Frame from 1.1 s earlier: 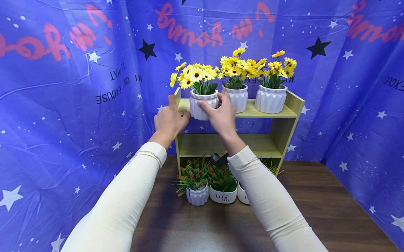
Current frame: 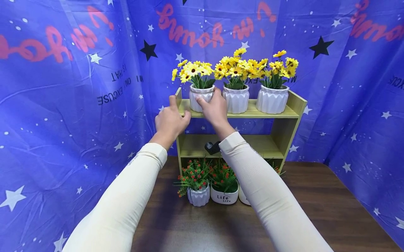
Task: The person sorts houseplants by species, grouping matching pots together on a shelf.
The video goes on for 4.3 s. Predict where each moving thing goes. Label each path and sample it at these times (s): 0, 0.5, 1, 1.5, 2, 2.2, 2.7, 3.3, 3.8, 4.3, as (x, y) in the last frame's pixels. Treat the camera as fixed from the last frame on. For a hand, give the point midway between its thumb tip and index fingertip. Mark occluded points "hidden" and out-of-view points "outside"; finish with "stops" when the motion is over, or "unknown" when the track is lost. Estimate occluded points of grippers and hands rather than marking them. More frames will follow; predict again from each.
orange-flowered grass in white oval Life pot: (244, 195) (244, 195) (244, 195) (244, 195) (244, 195) (244, 195) (244, 195) (262, 189) (274, 188) (290, 184)
right hand: (206, 91) (224, 110) (246, 152) (261, 183) (270, 194) (269, 195) (261, 192) (263, 190) (272, 189) (280, 185)

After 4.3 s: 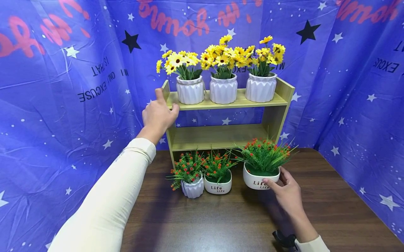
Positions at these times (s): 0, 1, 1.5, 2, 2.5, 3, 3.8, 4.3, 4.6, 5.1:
orange-flowered grass in white oval Life pot: (261, 172) (254, 143) (248, 150) (238, 156) (243, 152) (253, 136) (251, 128) stops
right hand: (272, 172) (266, 145) (263, 148) (249, 155) (256, 153) (265, 139) (262, 130) (266, 134) (267, 147) (248, 168)

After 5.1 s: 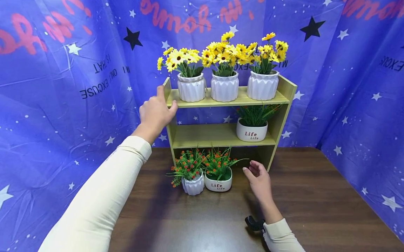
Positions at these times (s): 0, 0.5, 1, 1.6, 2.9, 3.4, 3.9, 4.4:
orange-flowered grass in white oval Life pot: (218, 177) (218, 177) (218, 177) (218, 177) (226, 170) (230, 164) (230, 151) (223, 141)
right hand: (248, 166) (235, 172) (231, 176) (227, 176) (233, 170) (238, 164) (239, 153) (232, 140)

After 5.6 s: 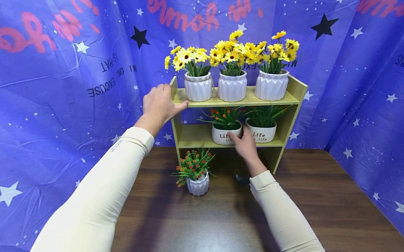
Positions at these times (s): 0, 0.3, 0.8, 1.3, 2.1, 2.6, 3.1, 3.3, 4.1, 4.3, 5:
orange-flowered plant in white ribbed pot: (198, 178) (198, 178) (198, 178) (198, 178) (198, 178) (198, 178) (197, 176) (197, 176) (199, 175) (200, 174) (204, 166)
right hand: (234, 127) (237, 126) (239, 126) (236, 145) (206, 178) (200, 180) (197, 179) (198, 179) (201, 177) (202, 176) (207, 168)

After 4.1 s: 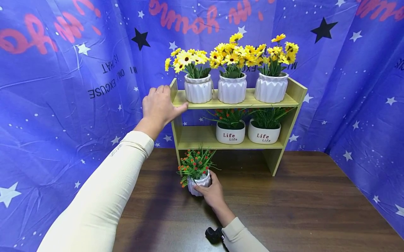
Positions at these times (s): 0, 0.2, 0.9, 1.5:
orange-flowered plant in white ribbed pot: (198, 177) (200, 176) (204, 168) (202, 147)
right hand: (200, 179) (201, 177) (206, 169) (205, 149)

